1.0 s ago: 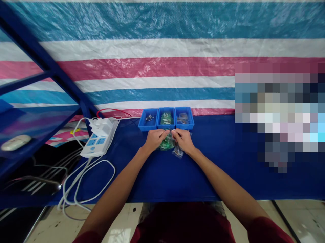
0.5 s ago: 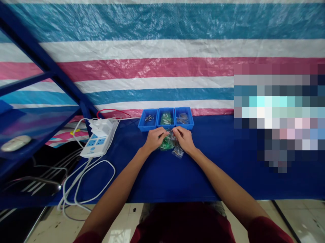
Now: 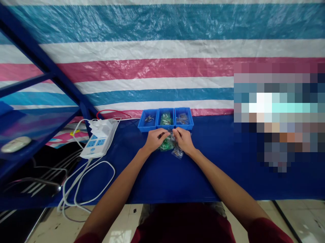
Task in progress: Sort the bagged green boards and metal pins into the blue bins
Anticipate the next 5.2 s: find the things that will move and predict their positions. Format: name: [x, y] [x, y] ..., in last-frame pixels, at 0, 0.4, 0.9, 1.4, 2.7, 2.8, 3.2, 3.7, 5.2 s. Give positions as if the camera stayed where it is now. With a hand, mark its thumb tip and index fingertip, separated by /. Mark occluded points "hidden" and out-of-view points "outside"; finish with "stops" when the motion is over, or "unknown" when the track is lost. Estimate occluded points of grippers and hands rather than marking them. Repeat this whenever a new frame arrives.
left hand: [170, 134]/[168, 135] [154, 126]/[155, 126] [164, 130]/[163, 130] [167, 133]/[169, 133] [167, 129]/[167, 129] stops
right hand: [173, 130]/[175, 138] [176, 129]/[177, 141] [172, 132]/[173, 133] [175, 130]/[172, 132] [172, 133]/[169, 130] [173, 131]/[170, 131] stops

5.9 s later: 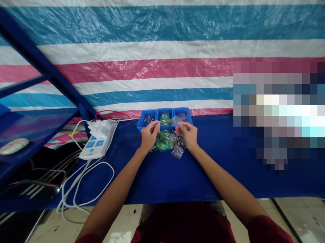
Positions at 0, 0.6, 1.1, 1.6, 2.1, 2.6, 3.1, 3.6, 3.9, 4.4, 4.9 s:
small clear bag of metal pins: hidden hidden hidden hidden [170, 137] [169, 133] [170, 132] [170, 133] [169, 134] [168, 130] [170, 133]
left hand: [161, 125]/[162, 124] [169, 136]/[168, 134] [169, 138]/[166, 139] [171, 141]/[166, 140] [168, 137]/[165, 139] [166, 130]/[165, 129] [169, 132]/[169, 133] [168, 132]/[169, 133] [167, 132]/[168, 134] [166, 128]/[164, 122] [169, 132]/[168, 130]
right hand: [179, 124]/[178, 126] [176, 130]/[173, 131] [174, 133]/[172, 133] [173, 134]/[171, 134] [173, 132]/[171, 133] [171, 131]/[170, 135] [172, 131]/[170, 128] [172, 131]/[169, 129] stops

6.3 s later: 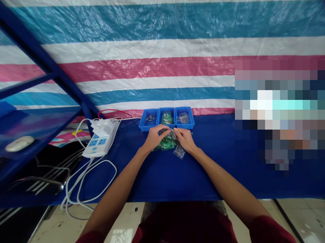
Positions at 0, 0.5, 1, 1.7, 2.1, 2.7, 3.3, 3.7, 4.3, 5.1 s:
left hand: [170, 131]/[170, 131] [168, 128]/[167, 127] [167, 130]/[169, 126] [168, 129]/[167, 127] [169, 129]/[169, 129] [170, 130]/[169, 129] [169, 130]/[170, 128] [167, 128]/[167, 129] stops
right hand: [175, 129]/[177, 139] [173, 132]/[170, 129] [174, 130]/[174, 135] [177, 129]/[175, 123] [173, 132]/[170, 130] [176, 129]/[174, 130] [176, 131]/[172, 129] [176, 131]/[173, 125] [173, 132]/[171, 133] [173, 132]/[170, 130]

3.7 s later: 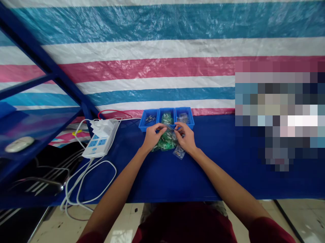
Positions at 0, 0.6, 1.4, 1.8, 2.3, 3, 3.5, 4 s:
small clear bag of metal pins: [171, 130] [168, 132] [169, 131] [170, 130] [171, 133] [169, 132] [182, 121] [183, 118]
left hand: [167, 128]/[167, 128] [165, 125]/[169, 129] [166, 126]/[167, 129] [171, 131]/[168, 131] [169, 131]/[169, 130] [165, 127]/[166, 128] [167, 129]/[167, 130] [171, 136]/[170, 131]
right hand: [176, 131]/[173, 125] [173, 132]/[171, 133] [173, 132]/[170, 130] [174, 130]/[173, 132] [173, 131]/[173, 133] [172, 133]/[171, 137] [181, 126]/[178, 123] [176, 133]/[174, 131]

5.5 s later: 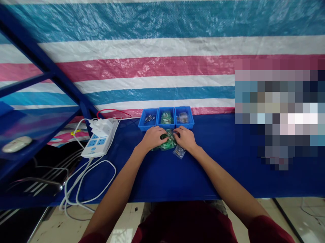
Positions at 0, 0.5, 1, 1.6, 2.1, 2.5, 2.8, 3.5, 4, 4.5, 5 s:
bag of green circuit boards: [170, 135] [170, 135] [169, 133] [169, 132] [169, 130] [170, 131] [170, 130] [169, 126] [169, 128] [167, 114] [167, 118]
left hand: [168, 138]/[167, 136] [165, 135]/[165, 136] [164, 130]/[165, 132] [169, 130]/[167, 131] [169, 129]/[166, 126] [169, 129]/[168, 131] [169, 129]/[167, 132] [166, 128]/[167, 121] [168, 128]/[166, 130] [161, 112]/[158, 107] [164, 130]/[165, 130]
right hand: [175, 134]/[173, 131] [175, 133]/[173, 131] [175, 134]/[169, 127] [173, 130]/[175, 134] [178, 130]/[171, 123] [175, 129]/[173, 130] [174, 129]/[172, 125] [177, 128]/[174, 126] [173, 129]/[178, 136] [176, 127]/[175, 134] [175, 133]/[174, 131]

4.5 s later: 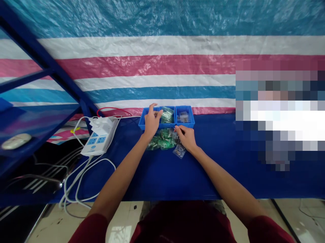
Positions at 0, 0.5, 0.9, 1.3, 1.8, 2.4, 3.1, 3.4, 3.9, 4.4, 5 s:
small clear bag of metal pins: hidden hidden [174, 134] [174, 134] [173, 134] [172, 132] [168, 130] stops
left hand: [161, 112]/[158, 107] [164, 130]/[165, 130] [164, 131]/[165, 132] [165, 131]/[166, 132] [165, 131]/[166, 132] [168, 131]/[169, 128] [169, 130]/[166, 124] [168, 130]/[169, 128] [169, 130]/[167, 125] [170, 132]/[170, 130] [169, 129]/[166, 127]
right hand: [175, 127]/[175, 134] [175, 133]/[174, 132] [172, 138]/[173, 132] [172, 137]/[174, 133] [172, 137]/[173, 133] [175, 128]/[174, 128] [175, 130]/[170, 128] [174, 129]/[170, 128] [174, 130]/[171, 127] [173, 130]/[171, 131] [173, 131]/[170, 130]

